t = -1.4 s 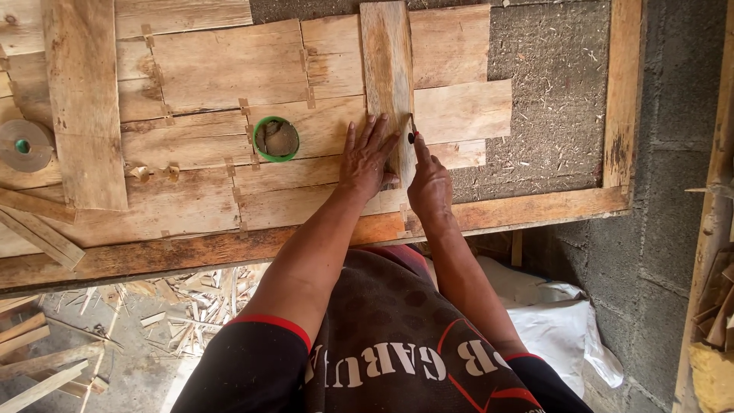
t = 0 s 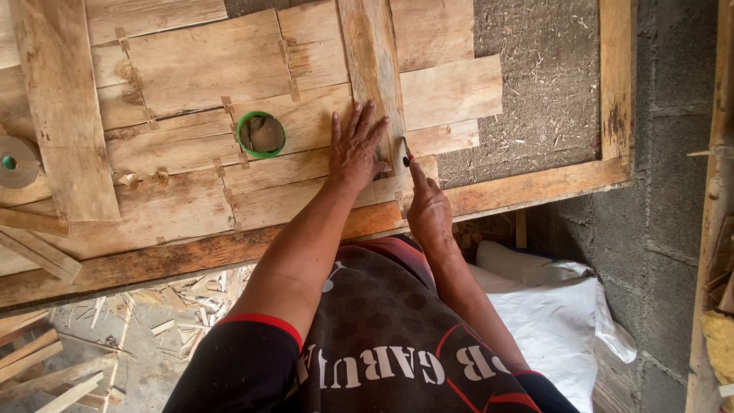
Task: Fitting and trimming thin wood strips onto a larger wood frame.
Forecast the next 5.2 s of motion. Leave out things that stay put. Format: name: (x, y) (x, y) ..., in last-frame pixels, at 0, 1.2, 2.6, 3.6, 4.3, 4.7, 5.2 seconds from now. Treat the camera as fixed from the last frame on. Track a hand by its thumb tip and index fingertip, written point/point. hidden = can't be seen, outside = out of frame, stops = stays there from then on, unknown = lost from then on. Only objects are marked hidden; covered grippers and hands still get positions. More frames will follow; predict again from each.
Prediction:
wide gray-streaked veneer piece: (372, 80) (372, 81) (375, 84) (381, 102) stops
red utility knife: (408, 161) (411, 180) (409, 97) (404, 38) (405, 37) (404, 56) (405, 81)
left hand: (389, 172)/(386, 116) (386, 168)/(385, 114) (367, 134)/(348, 116) (376, 156)/(388, 117) (383, 171)/(389, 114) stops
right hand: (427, 199)/(418, 161) (428, 214)/(419, 177) (415, 120)/(416, 89) (409, 70)/(412, 29) (423, 75)/(415, 32) (417, 88)/(413, 55) (418, 115)/(415, 79)

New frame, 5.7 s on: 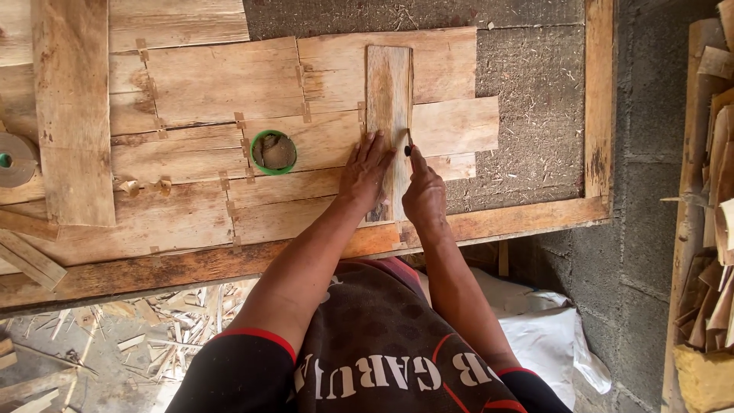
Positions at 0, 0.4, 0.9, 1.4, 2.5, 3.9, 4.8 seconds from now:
red utility knife: (409, 149) (410, 171) (410, 188) (410, 215) (410, 159) (411, 232) (445, 162)
left hand: (382, 198)/(394, 147) (387, 203)/(394, 144) (385, 202)/(394, 146) (385, 198)/(394, 143) (385, 202)/(394, 147) (385, 201)/(394, 147) (383, 183)/(365, 179)
right hand: (417, 177)/(418, 146) (419, 197)/(416, 167) (418, 216)/(416, 185) (419, 246)/(418, 212) (419, 185)/(419, 154) (422, 256)/(419, 229) (411, 183)/(417, 183)

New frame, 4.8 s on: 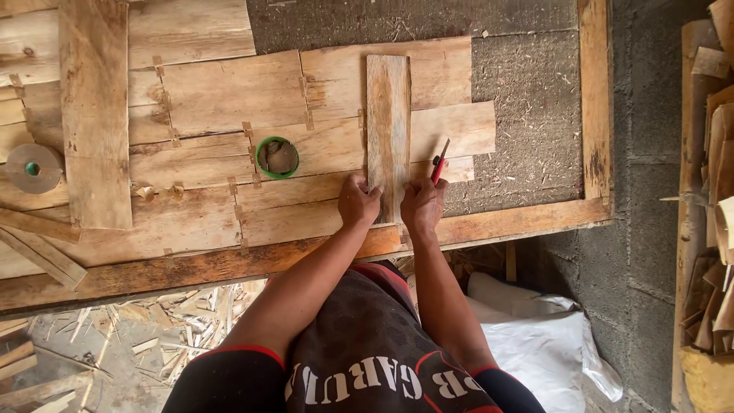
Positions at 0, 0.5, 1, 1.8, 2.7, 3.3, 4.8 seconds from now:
wide gray-streaked veneer piece: (388, 138) (389, 134) (396, 94) (288, 40) (382, 20) (362, 36) (346, 32)
red utility knife: (439, 166) (459, 174) (514, 193) (472, 194) stops
thin wood sliver: hidden (422, 125) (497, 142) (516, 143) stops
left hand: (381, 187)/(363, 183) (375, 174)/(371, 178) (363, 143)/(362, 146) (340, 112)/(332, 99) (261, 95)/(257, 73) (270, 87)/(265, 58) (273, 88)/(269, 52)
right hand: (407, 187)/(413, 188) (430, 188)/(431, 192) (485, 200)/(494, 193) (402, 152)/(389, 137) (459, 35)/(461, 33) (431, 26)/(434, 25) (431, 35)/(431, 29)

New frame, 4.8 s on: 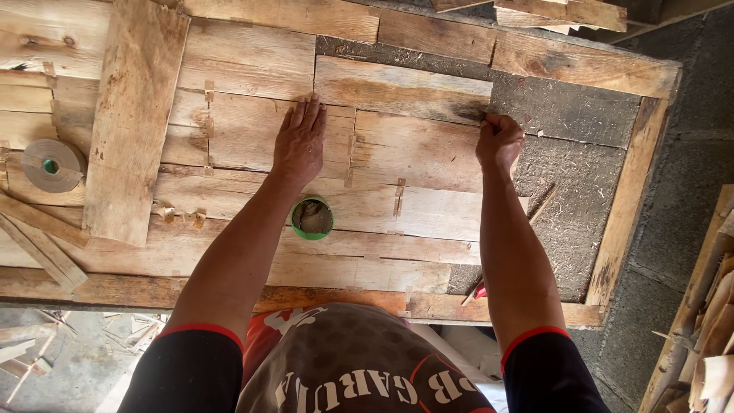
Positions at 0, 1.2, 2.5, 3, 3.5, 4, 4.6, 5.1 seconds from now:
wide gray-streaked veneer piece: (403, 92) (406, 94) (417, 83) stops
long narrow pale veneer strip: (34, 219) (34, 219) (34, 219) (34, 219) (34, 219) outside outside (237, 327)
left hand: (317, 140)/(322, 104) (314, 140)/(309, 98) (262, 295)/(253, 295) (259, 295)/(248, 296) (101, 249)/(100, 250) (95, 204)/(64, 217) (46, 260)/(56, 257) (171, 326)/(175, 324)
right hand: (486, 122)/(488, 115) (490, 136)/(498, 126) unknown

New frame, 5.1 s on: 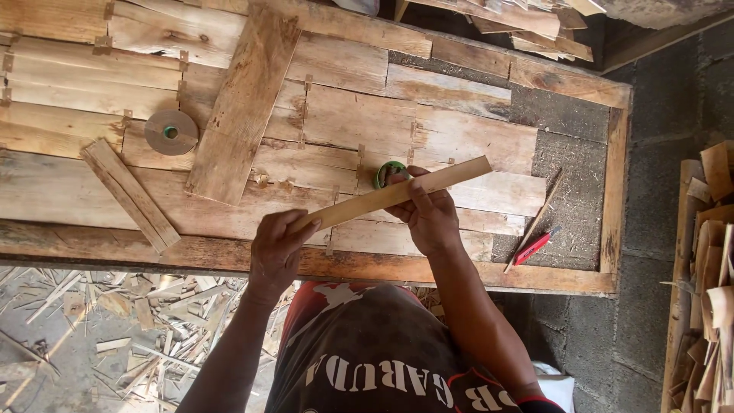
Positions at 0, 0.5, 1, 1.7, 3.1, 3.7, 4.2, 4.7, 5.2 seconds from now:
long narrow pale veneer strip: (390, 195) (407, 191) (416, 195) (454, 164) (457, 80) (457, 78) (460, 69) stops
left hand: (304, 232)/(319, 218) (308, 200)/(303, 195) (314, 203)/(310, 197) (359, 163)/(353, 155) (387, 72)/(384, 65) (389, 70)/(388, 63) (395, 57)/(395, 49) (402, 59)/(405, 46) (406, 68)/(400, 56)
right hand: (417, 182)/(410, 166) (429, 182)/(425, 180) (434, 189)/(433, 185) (479, 160)/(479, 150) (517, 107)/(518, 98) (520, 104)/(516, 93) (518, 93)/(520, 84) (515, 92)/(512, 84) (514, 92)/(514, 82)

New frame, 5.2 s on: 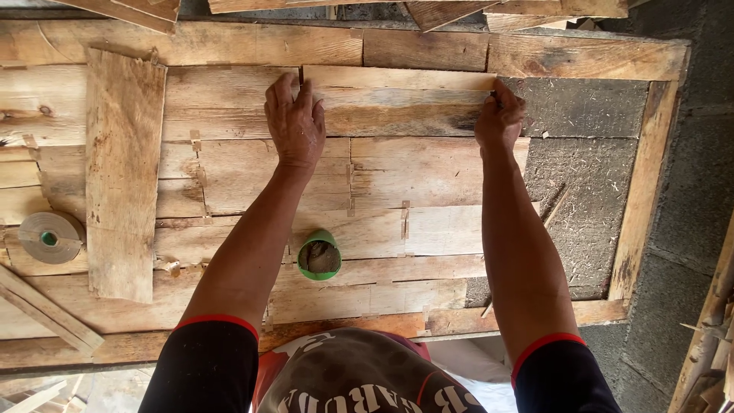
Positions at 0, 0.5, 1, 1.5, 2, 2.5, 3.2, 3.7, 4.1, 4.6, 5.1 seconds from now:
wide gray-streaked veneer piece: (398, 112) (398, 112) (398, 112) (398, 112) (398, 112) (398, 112) (398, 112) (398, 112) (398, 112) (399, 114) (415, 93)
long narrow pale veneer strip: (399, 78) (397, 79) (398, 79) (398, 79) (398, 81) (400, 82) (399, 81) (450, 152) (459, 219) stops
left hand: (322, 103)/(310, 88) (322, 103)/(306, 77) (327, 107)/(306, 76) (327, 108)/(305, 77) (326, 112)/(306, 79) (328, 116)/(307, 79) (321, 121)/(300, 95) (320, 121)/(302, 98) (319, 123)/(303, 99) (319, 122)/(301, 100) (304, 117)/(301, 98)
right hand: (490, 98)/(493, 81) (489, 101)/(490, 83) (488, 103)/(490, 83) (491, 105)/(490, 83) (496, 114)/(497, 103) (489, 119)/(494, 114) (443, 91)/(443, 68) (500, 152)/(500, 148) (492, 189)/(495, 172) (421, 124)/(413, 86) (483, 117)/(479, 122)

